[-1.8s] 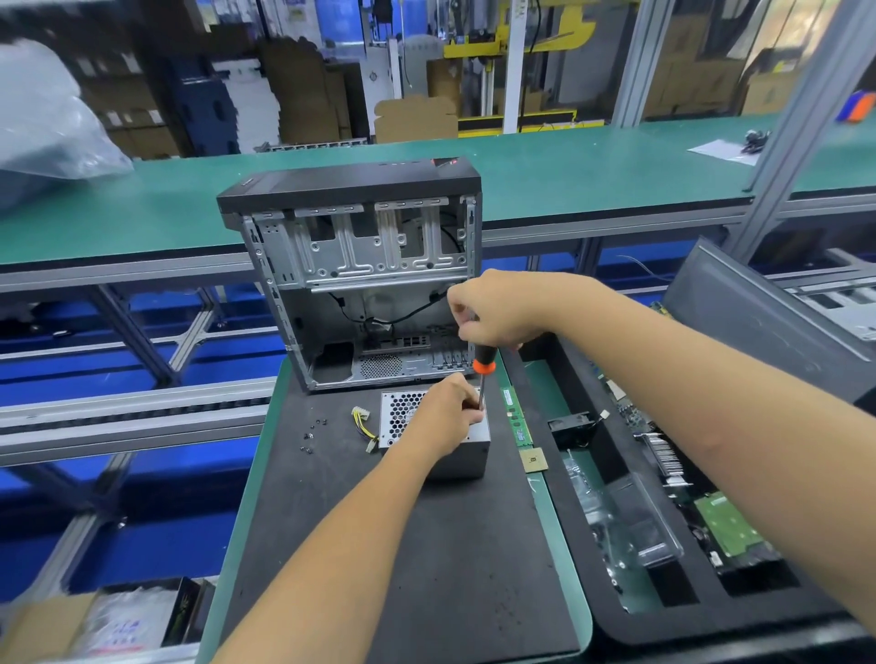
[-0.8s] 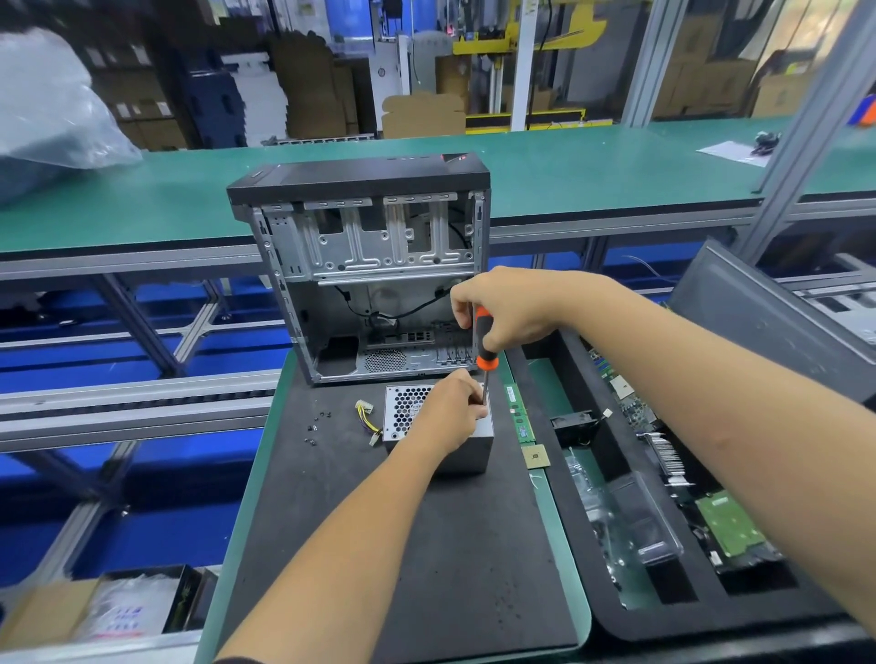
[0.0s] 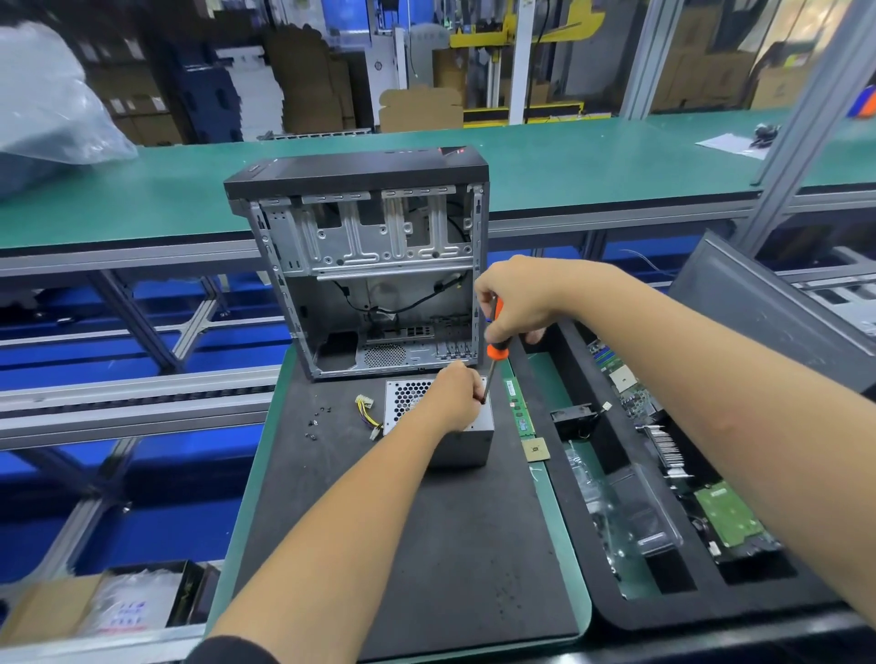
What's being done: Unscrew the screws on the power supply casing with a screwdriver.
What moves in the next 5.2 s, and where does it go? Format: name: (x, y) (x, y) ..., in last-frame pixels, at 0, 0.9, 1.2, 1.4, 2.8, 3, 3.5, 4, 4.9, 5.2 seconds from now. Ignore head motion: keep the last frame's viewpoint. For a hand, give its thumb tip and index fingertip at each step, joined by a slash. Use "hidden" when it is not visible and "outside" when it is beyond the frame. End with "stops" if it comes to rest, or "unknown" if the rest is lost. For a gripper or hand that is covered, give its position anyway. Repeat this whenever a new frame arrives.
orange and black screwdriver: (497, 346) (473, 339) (477, 340) (474, 337) (468, 342) (475, 344) (509, 343) (447, 333) (275, 328) (273, 322)
left hand: (467, 399)/(476, 399) (467, 400)/(476, 403) (467, 396)/(479, 398) (466, 396)/(477, 396) (475, 402)/(473, 402) (480, 398)/(476, 397) (449, 404)/(465, 396) (376, 366)/(383, 366) (284, 442)/(297, 438) (284, 443)/(295, 438)
right hand: (490, 327)/(497, 317) (497, 325)/(477, 321) (481, 315)/(496, 319) (496, 331)/(477, 326) (485, 318)/(490, 313) (489, 321)/(494, 313) (520, 359)/(535, 351) (445, 354)/(470, 355) (357, 381)/(363, 365) (357, 375)/(358, 358)

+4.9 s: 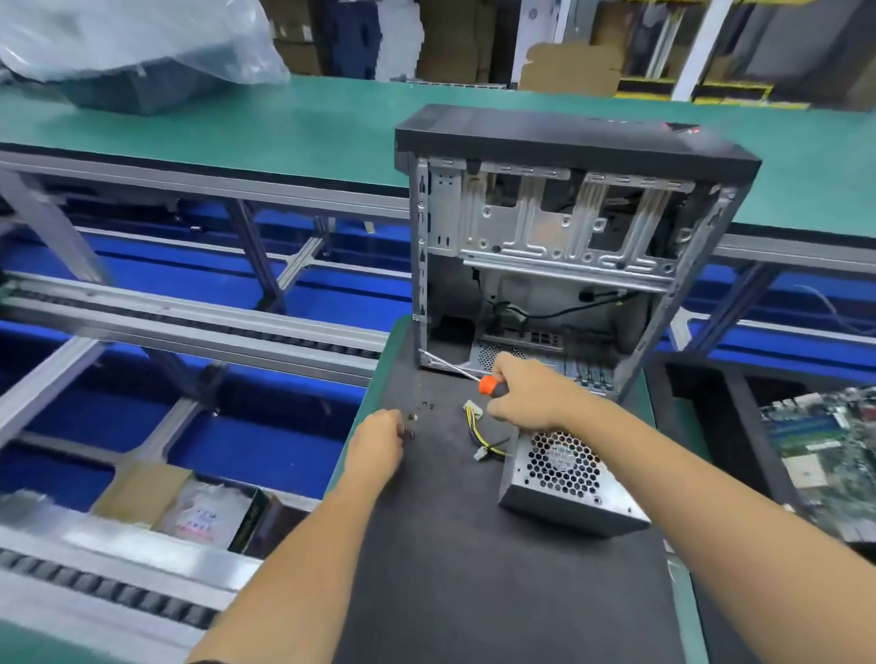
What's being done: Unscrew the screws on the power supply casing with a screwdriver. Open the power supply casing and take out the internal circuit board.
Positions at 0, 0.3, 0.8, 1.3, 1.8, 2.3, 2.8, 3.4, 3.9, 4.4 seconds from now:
orange and black screwdriver: (491, 386) (490, 372) (689, 399) (809, 587) (748, 643) stops
power supply unit with circuit board: (571, 479) (571, 479) (571, 479) (575, 473) (571, 470) (577, 521) (550, 554) (551, 559) (547, 562) (542, 567)
left hand: (384, 436)/(398, 434) (384, 436)/(396, 433) (506, 371)/(487, 397) (536, 408)/(523, 423) (530, 404)/(520, 423) (549, 477)/(543, 487) (518, 495)/(506, 492) (513, 460)/(509, 489) (506, 456)/(493, 473) (521, 458)/(509, 479)
right hand: (493, 405)/(505, 388) (493, 397)/(501, 379) (587, 367)/(617, 387) (655, 493)/(670, 518) (642, 514)/(652, 522) (620, 467)/(620, 503) (583, 519)/(598, 520) (562, 484)/(576, 515) (562, 479)/(576, 511) (568, 481)/(596, 519)

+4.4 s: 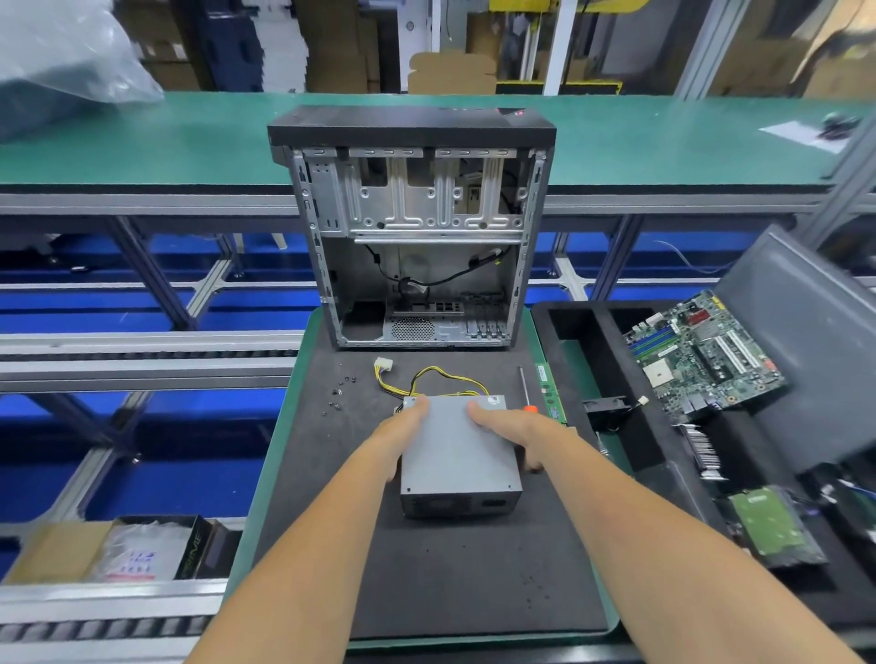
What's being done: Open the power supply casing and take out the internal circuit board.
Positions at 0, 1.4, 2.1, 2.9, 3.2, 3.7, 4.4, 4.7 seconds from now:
left hand: (428, 395)/(426, 420) (425, 395)/(412, 423) (423, 389)/(407, 423) (432, 385)/(411, 417) (429, 389)/(414, 422) (475, 391)/(460, 382) (515, 411)/(483, 390) (506, 409)/(487, 395)
right hand: (468, 404)/(494, 428) (464, 401)/(481, 424) (462, 398)/(481, 424) (458, 390)/(471, 403) (464, 391)/(489, 407) (479, 385)/(477, 417) (509, 432)/(532, 415) (514, 433)/(527, 419)

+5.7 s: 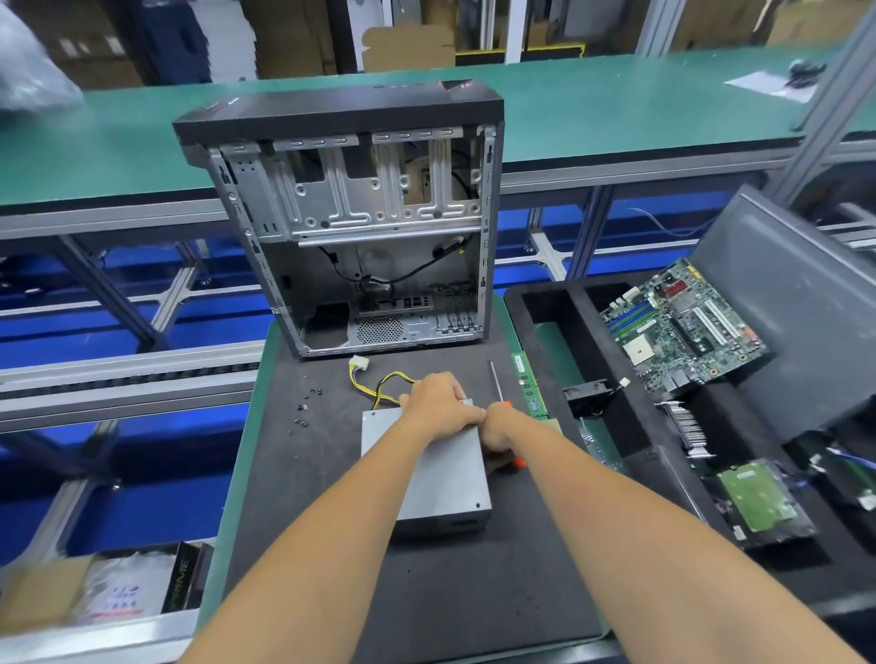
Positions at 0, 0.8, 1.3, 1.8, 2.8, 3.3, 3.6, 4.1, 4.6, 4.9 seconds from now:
grey metal power supply cover: (435, 468) (421, 467) (416, 468) (410, 449) (153, 503) (215, 542) (234, 533) (240, 533) (256, 508) (256, 508)
left hand: (484, 410)/(464, 405) (360, 421)/(374, 439) (356, 418)/(394, 438) (349, 398)/(388, 421) (96, 419)/(169, 425) (206, 455)/(202, 439) (234, 467)/(225, 440) (231, 468)/(238, 443) (350, 414)/(356, 409) (388, 423)/(384, 421)
right hand: (478, 443)/(485, 444) (478, 441)/(492, 415) unknown

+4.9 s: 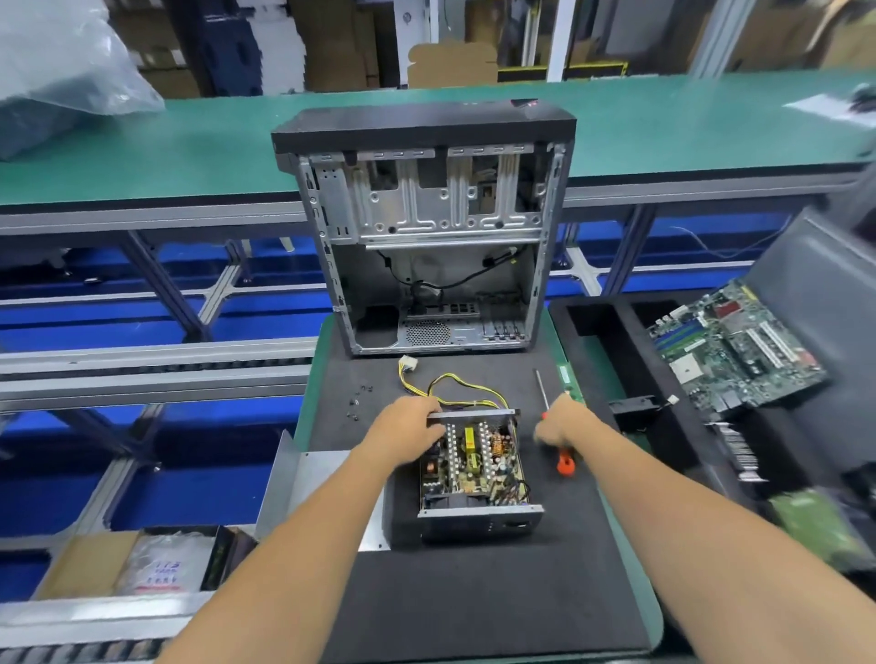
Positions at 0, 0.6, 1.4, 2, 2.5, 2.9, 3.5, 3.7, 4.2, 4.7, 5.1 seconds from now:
left hand: (442, 421)/(437, 419) (438, 425)/(450, 422) (476, 404)/(464, 423) (474, 410)/(462, 428) (464, 409)/(454, 420) (487, 429)/(490, 431) (487, 493)/(485, 491) stops
right hand: (544, 432)/(554, 430) (528, 388)/(536, 397) (530, 402)/(529, 407) (491, 411)/(486, 398) (471, 399)/(493, 395) (530, 410)/(535, 419) (537, 486)/(527, 493) (531, 486)/(527, 490) (533, 484)/(529, 497) (528, 477)/(528, 495) (518, 489)/(528, 489)

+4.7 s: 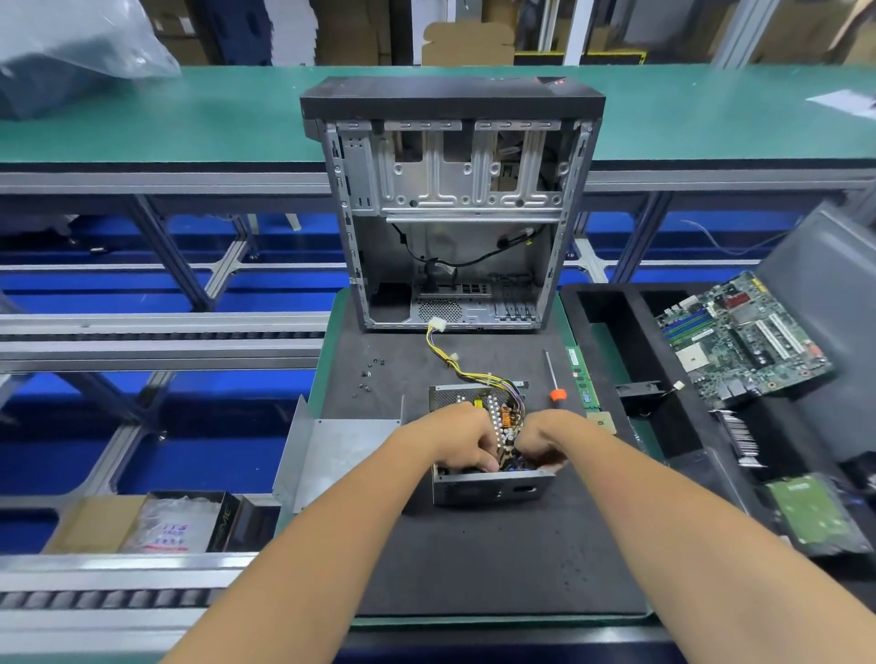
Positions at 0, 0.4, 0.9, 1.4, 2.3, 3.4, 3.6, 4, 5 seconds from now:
black cooling fan: hidden hidden hidden hidden (466, 472) (473, 453) (469, 434) (389, 403) (340, 473)
left hand: (495, 463)/(488, 461) (497, 462)/(490, 460) (493, 462)/(487, 461) (492, 465)/(489, 461) (490, 458)/(468, 463) (463, 461)/(468, 432) (466, 422)/(460, 407) (387, 376)/(391, 375) (341, 428)/(347, 430)
right hand: (535, 451)/(535, 467) (525, 462)/(536, 461) (530, 451)/(532, 465) (521, 443)/(531, 452) (497, 468)/(492, 470) (495, 425)/(500, 427) (491, 398)/(497, 406) (399, 373)/(404, 368) (398, 325)/(385, 335)

